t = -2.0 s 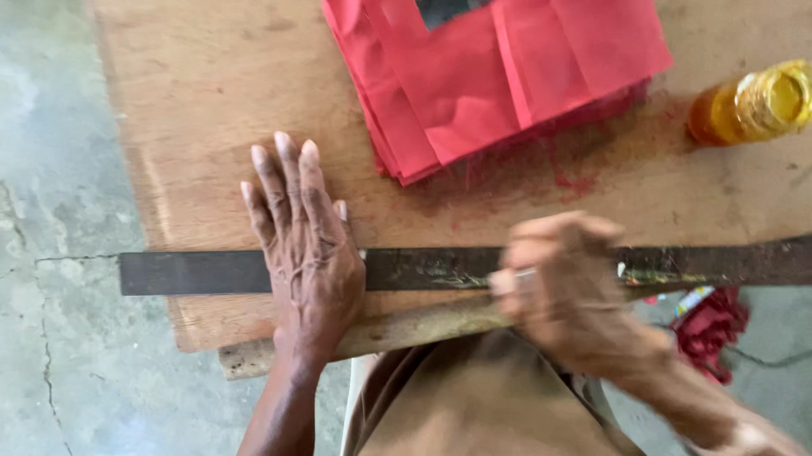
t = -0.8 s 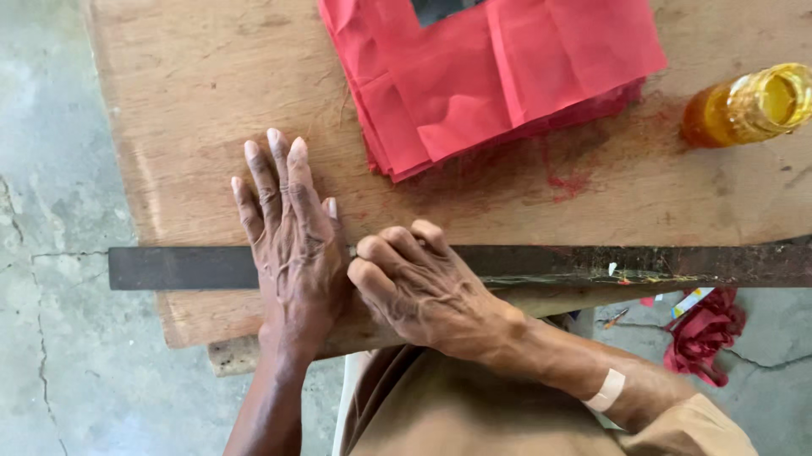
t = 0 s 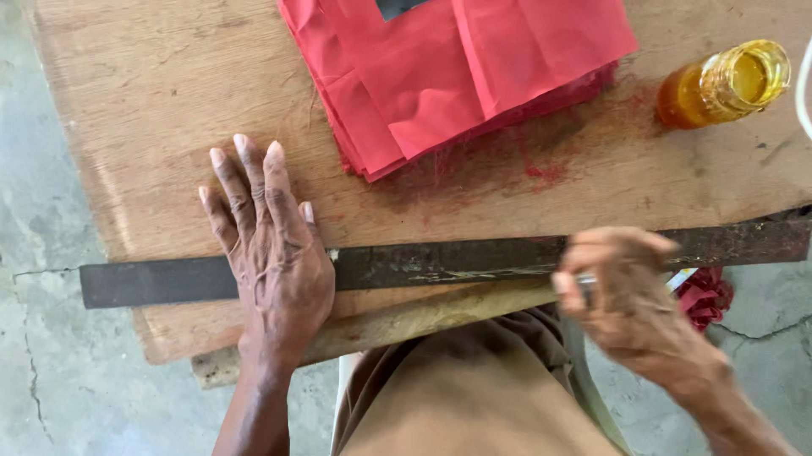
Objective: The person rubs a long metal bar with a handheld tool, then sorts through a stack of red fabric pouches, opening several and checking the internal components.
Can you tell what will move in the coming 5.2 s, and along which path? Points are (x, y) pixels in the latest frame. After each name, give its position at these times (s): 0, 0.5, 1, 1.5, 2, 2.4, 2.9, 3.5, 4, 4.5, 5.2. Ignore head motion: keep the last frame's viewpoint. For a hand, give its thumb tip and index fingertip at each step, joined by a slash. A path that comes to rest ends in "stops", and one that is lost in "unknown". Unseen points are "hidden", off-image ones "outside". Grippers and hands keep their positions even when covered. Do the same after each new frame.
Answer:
long dark metal bar: (449, 261) (388, 257) (402, 256) (395, 260) (376, 256) (377, 256) (382, 256) (328, 261) (345, 255) (346, 258) (364, 259)
small dark scraping tool: (585, 286) (620, 246) (602, 249) (587, 252) (637, 263) (659, 257) (686, 249) hidden hidden hidden (548, 278)
left hand: (301, 207)/(263, 150) (419, 272)/(423, 234) (384, 245)/(389, 226) (397, 240)/(404, 214) (382, 238)/(378, 223) (384, 237)/(375, 223) (379, 236)/(370, 223) (393, 234)/(396, 217) (358, 216)/(360, 192) (367, 230)/(381, 204) (357, 229)/(292, 173)
right hand: (554, 280)/(559, 268) (580, 236)/(591, 223) (491, 264)/(492, 251) (567, 249)/(578, 238) (599, 261)/(608, 249) (427, 260)/(428, 247) (646, 234)/(665, 221) (547, 263)/(551, 255) (455, 268)/(468, 249) (575, 248)/(582, 232) (531, 269)/(538, 256)

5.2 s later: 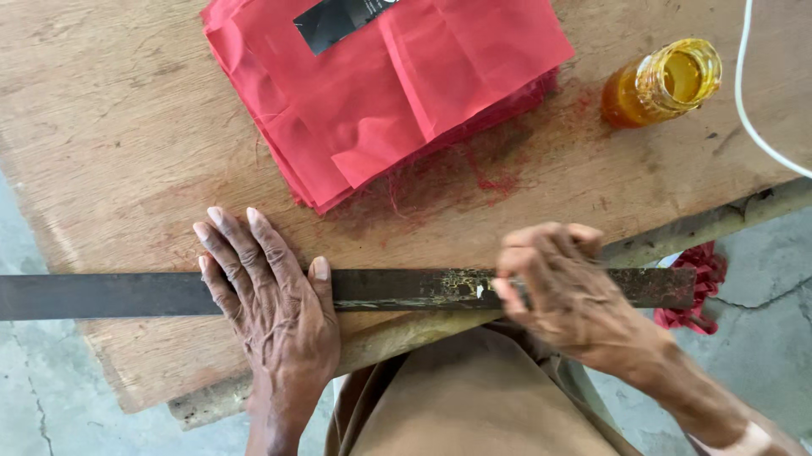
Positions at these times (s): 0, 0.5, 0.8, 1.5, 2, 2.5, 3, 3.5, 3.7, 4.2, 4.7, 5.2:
long dark metal bar: (330, 290) (311, 288) (325, 277) (324, 269) (325, 268) (329, 269) (330, 271) (330, 269) (326, 268) (332, 270) (342, 266) (339, 263)
small dark scraping tool: (515, 291) hidden hidden hidden hidden hidden hidden (612, 269) hidden hidden hidden (491, 270)
left hand: (321, 261)/(248, 214) (295, 246)/(237, 196) (297, 246)/(255, 189) (299, 245)/(244, 192) (303, 244)/(246, 192) (304, 242)/(256, 185) (305, 242)/(250, 191) (305, 240)/(265, 184) (302, 239)/(247, 191) (305, 236)/(257, 182) (318, 231)/(260, 178) (314, 232)/(254, 182)
right hand: (499, 283)/(502, 271) (363, 296)/(351, 282) (458, 282)/(451, 270) (431, 278)/(418, 257) (451, 277)/(454, 256) (553, 291)/(547, 268) (398, 282)/(382, 260) (573, 265)/(579, 244) (433, 282)/(426, 260) (591, 263)/(602, 241) (410, 297)/(396, 280) (471, 271)/(480, 248)

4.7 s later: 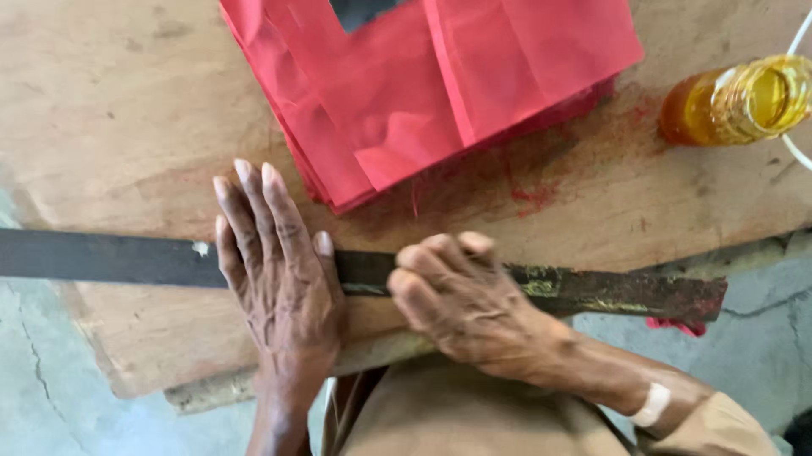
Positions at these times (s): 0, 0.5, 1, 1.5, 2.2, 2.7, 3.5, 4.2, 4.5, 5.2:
long dark metal bar: (345, 272) (342, 269) (335, 272) (337, 273) (324, 285) (315, 285) (316, 280) (306, 287) (320, 279) (326, 282)
small dark scraping tool: hidden (510, 296) (562, 308) hidden hidden (641, 304) (618, 300) hidden hidden hidden
left hand: (320, 230)/(258, 169) (315, 232)/(250, 174) (312, 229)/(260, 168) (314, 233)/(237, 181) (299, 242)/(217, 191) (292, 238)/(218, 188) (291, 239)/(206, 191) (273, 233)/(200, 184) (291, 243)/(209, 194) (275, 235)/(208, 184)
right hand: (415, 304)/(403, 290) (486, 291)/(502, 272) (543, 295)/(552, 277) (402, 291)/(394, 273) (384, 292)/(381, 269) (598, 294)/(607, 269) (559, 290)/(572, 273) (615, 301)/(624, 283) (398, 315)/(394, 291) (474, 320)/(488, 310)

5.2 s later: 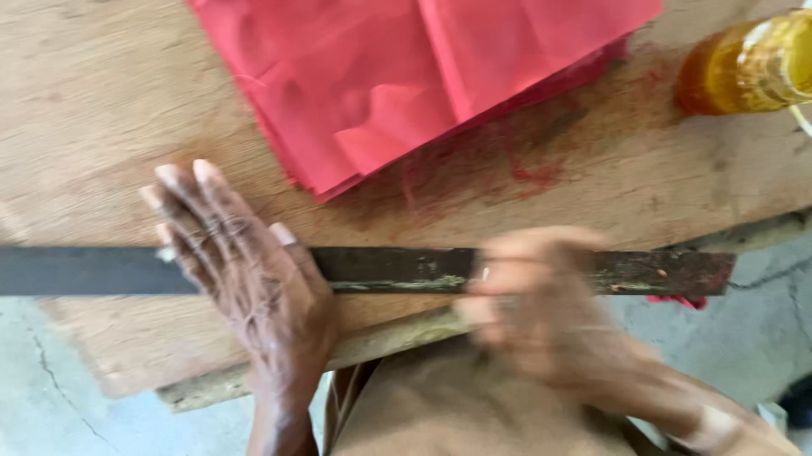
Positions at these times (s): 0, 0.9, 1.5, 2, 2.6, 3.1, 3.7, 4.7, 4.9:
long dark metal bar: (322, 270) (118, 293) (128, 281) (114, 278) (132, 271) (105, 285) (130, 280) (131, 273) (126, 279)
small dark scraping tool: hidden (482, 267) (585, 231) (630, 236) (677, 242) hidden hidden hidden hidden
left hand: (267, 222)/(192, 168) (272, 211)/(175, 164) (278, 209)/(191, 152) (262, 202)/(166, 148) (264, 192)/(178, 141) (254, 198)/(162, 148) (244, 204)/(155, 153) (268, 191)/(167, 139) (266, 182)/(159, 125)
right hand: (478, 306)/(492, 296) (497, 237)/(492, 230) (544, 251)/(585, 191) (344, 286)/(334, 264) (598, 249)/(625, 215) (325, 284)/(329, 261) (425, 301)/(438, 275) (507, 290)/(530, 271) (352, 288)/(346, 273)

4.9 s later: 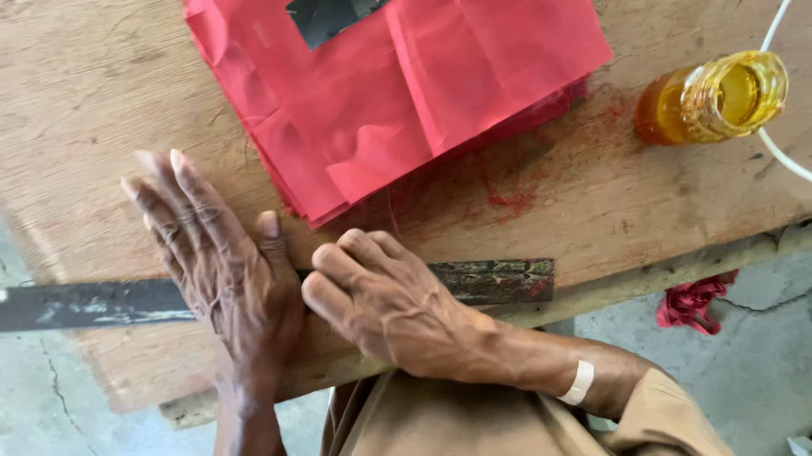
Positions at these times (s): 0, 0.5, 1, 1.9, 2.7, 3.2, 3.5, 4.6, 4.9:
long dark metal bar: (140, 300) (154, 287) (146, 292) (143, 301) (126, 301) (151, 284) (155, 294) (144, 289) (150, 296)
left hand: (267, 213)/(175, 165) (270, 205)/(183, 158) (278, 208)/(208, 155) (260, 216)/(192, 159) (255, 216)/(179, 164) (226, 213)/(162, 164) (225, 208)/(139, 163) (227, 207)/(136, 160) (234, 215)/(140, 167)
right hand: (344, 310)/(338, 296) (544, 304)/(548, 293) (360, 311)/(350, 294) (383, 340)/(370, 325) (349, 324)/(338, 314) (568, 283)/(590, 267) (332, 333)/(319, 318) (443, 304)/(440, 292) (372, 310)/(366, 302)

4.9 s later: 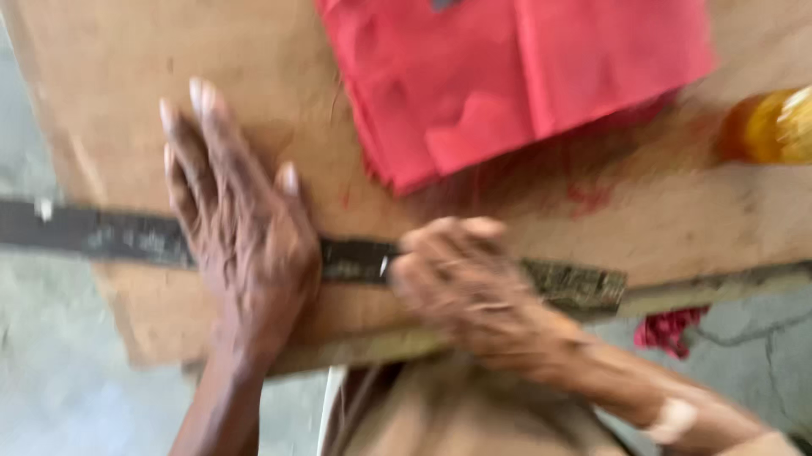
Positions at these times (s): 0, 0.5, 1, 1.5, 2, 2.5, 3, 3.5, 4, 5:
long dark metal bar: (195, 243) (191, 234) (196, 238) (191, 226) (223, 230) (168, 238) (164, 241) (178, 230) (177, 234) (196, 225)
small dark scraping tool: hidden hidden hidden hidden (790, 341) (597, 262) hidden hidden hidden hidden
left hand: (289, 169)/(205, 99) (289, 149)/(202, 77) (288, 159)/(201, 89) (291, 150)/(205, 85) (259, 160)/(188, 109) (401, 198)/(325, 122) (363, 174)/(295, 109) (362, 170)/(300, 105) (361, 175)/(296, 109) (355, 172)/(287, 107)
right hand: (416, 287)/(412, 278) (401, 293)/(393, 277) (393, 289)/(392, 280) (409, 286)/(398, 269) (703, 290)/(714, 294) (568, 251)/(595, 240) (408, 297)/(408, 282) (557, 304)/(564, 296) (441, 303)/(442, 290) (430, 295)/(423, 281)

